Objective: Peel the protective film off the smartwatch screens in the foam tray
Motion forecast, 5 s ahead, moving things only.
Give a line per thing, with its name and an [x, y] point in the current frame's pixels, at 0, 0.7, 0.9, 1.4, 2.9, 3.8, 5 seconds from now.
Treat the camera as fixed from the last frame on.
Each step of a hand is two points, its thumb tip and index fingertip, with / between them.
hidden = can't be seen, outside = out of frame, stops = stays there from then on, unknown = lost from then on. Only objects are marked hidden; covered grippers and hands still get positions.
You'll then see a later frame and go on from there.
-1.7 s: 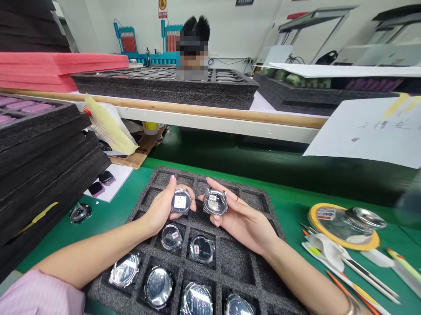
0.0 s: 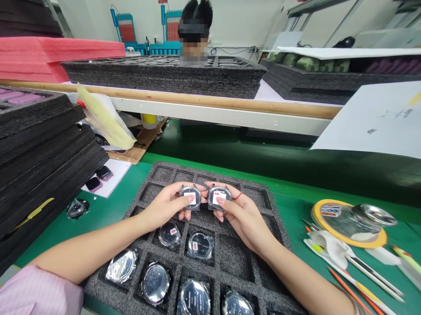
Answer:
round smartwatch body: [219, 199] [218, 198] [218, 199] [218, 197] [221, 197] [219, 193] [234, 201]
left hand: [199, 196]/[202, 190] [200, 196]/[203, 190] [200, 195]/[203, 189] [195, 185]/[203, 187] [183, 177]/[202, 185] [196, 197]/[201, 178] [201, 197]/[205, 188]
right hand: [214, 195]/[206, 183] [214, 195]/[205, 183] [214, 196]/[206, 183] [220, 197]/[208, 177] [233, 191]/[217, 173] [222, 204]/[213, 172] [220, 200]/[220, 184]

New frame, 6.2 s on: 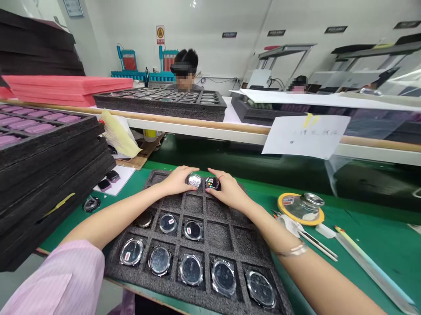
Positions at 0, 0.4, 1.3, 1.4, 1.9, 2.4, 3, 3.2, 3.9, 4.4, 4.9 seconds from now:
round smartwatch body: [168, 224] [171, 227] [193, 201] [191, 197] [184, 196] [180, 196] [187, 194] stops
round smartwatch body: [193, 230] [196, 232] [213, 188] [212, 188] [211, 195] [205, 196] [210, 195] stops
left hand: [195, 189]/[201, 173] [173, 228]/[173, 218] [206, 205]/[196, 199] [202, 196]/[191, 195] [199, 197]/[190, 191] [179, 171]/[190, 193] [191, 184]/[197, 184] [194, 190]/[196, 185] stops
right hand: [204, 185]/[203, 175] [190, 238]/[192, 226] [203, 189]/[206, 186] [205, 188]/[208, 185] [207, 185]/[204, 186] [210, 187]/[196, 178] [208, 188]/[201, 181] stops

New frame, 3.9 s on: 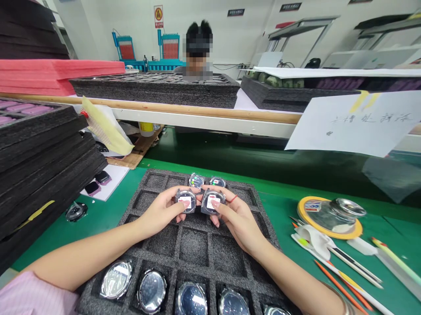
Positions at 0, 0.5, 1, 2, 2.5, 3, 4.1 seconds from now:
round smartwatch body: [213, 202] [213, 202] [213, 203] [215, 199] [213, 194] [210, 196] [235, 197]
left hand: [194, 202]/[197, 193] [194, 201]/[198, 192] [194, 202]/[198, 192] [182, 190]/[198, 189] [180, 185]/[195, 181] [189, 191]/[196, 181] [190, 190]/[198, 188]
right hand: [209, 199]/[201, 188] [209, 199]/[201, 188] [213, 198]/[202, 187] [226, 193]/[210, 177] [222, 202]/[213, 174] [210, 206]/[204, 177] [225, 190]/[226, 185]

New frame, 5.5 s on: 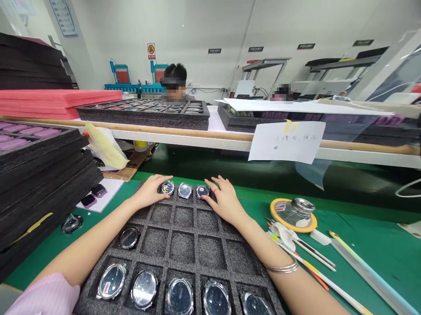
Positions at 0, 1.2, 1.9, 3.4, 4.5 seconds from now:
round smartwatch body: [129, 237] [136, 231] [170, 204] [175, 206] [176, 206]
round smartwatch body: [256, 305] [251, 275] [203, 205] stops
left hand: [171, 195]/[173, 178] [147, 237]/[143, 231] [185, 204]/[177, 203] [182, 200]/[186, 197] [183, 201]/[186, 198]
right hand: [202, 195]/[203, 181] [239, 268]/[232, 254] [196, 201]/[195, 196] [201, 198]/[191, 189] [204, 195]/[191, 189]

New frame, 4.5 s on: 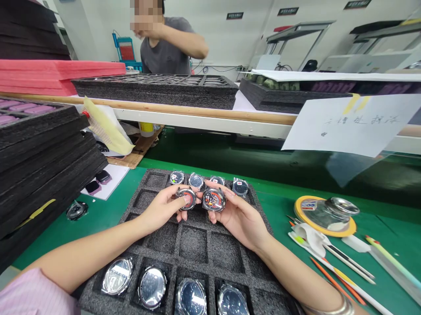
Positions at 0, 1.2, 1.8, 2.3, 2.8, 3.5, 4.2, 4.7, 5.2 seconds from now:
round smartwatch body: [185, 199] [190, 197] [188, 193] [196, 204] [195, 203] [187, 203] [169, 202] stops
round smartwatch body: [213, 199] [215, 198] [213, 193] [222, 203] [222, 204] [226, 202] [193, 202] [196, 200] [196, 200]
round smartwatch body: [191, 297] [191, 297] [191, 297] [191, 297] [191, 297] [191, 297] [191, 297] [192, 297] [192, 227]
round smartwatch body: [232, 301] [232, 301] [232, 301] [232, 301] [232, 301] [232, 301] [232, 301] [232, 302] [232, 204]
left hand: [196, 196]/[198, 191] [188, 191]/[200, 186] [186, 186]/[196, 178] [201, 222]/[204, 193] [201, 222]/[202, 194] [192, 190]/[195, 188] [174, 210]/[178, 189] outside/[194, 289] [200, 239]/[198, 230]
right hand: [223, 189]/[205, 181] [224, 191]/[210, 178] [217, 201]/[209, 176] [208, 207]/[210, 193] [209, 205]/[211, 193] [214, 200]/[219, 193] [196, 212]/[192, 193] outside/[235, 309] [226, 213]/[230, 207]

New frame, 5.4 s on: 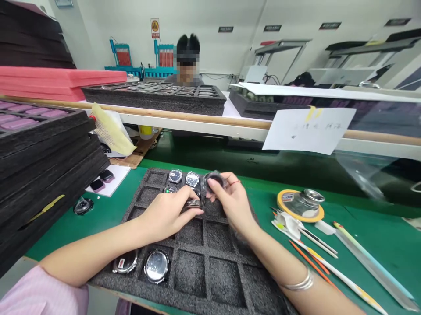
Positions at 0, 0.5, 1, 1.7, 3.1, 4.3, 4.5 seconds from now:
round smartwatch body: [193, 204] [180, 193] [178, 199] [179, 199] [183, 195] stops
round smartwatch body: [214, 182] [209, 196] [209, 198] [214, 198] [209, 196] stops
left hand: [201, 211]/[195, 204] [193, 192]/[190, 193] [198, 205]/[192, 201] [178, 175]/[193, 195] [196, 197]/[195, 191] [193, 191]/[197, 190] [193, 191]/[196, 190]
right hand: [209, 179]/[214, 182] [202, 197]/[203, 190] [203, 190]/[200, 187] [203, 190]/[202, 191] [204, 191]/[198, 183] [204, 192]/[198, 184] [213, 186]/[200, 183]

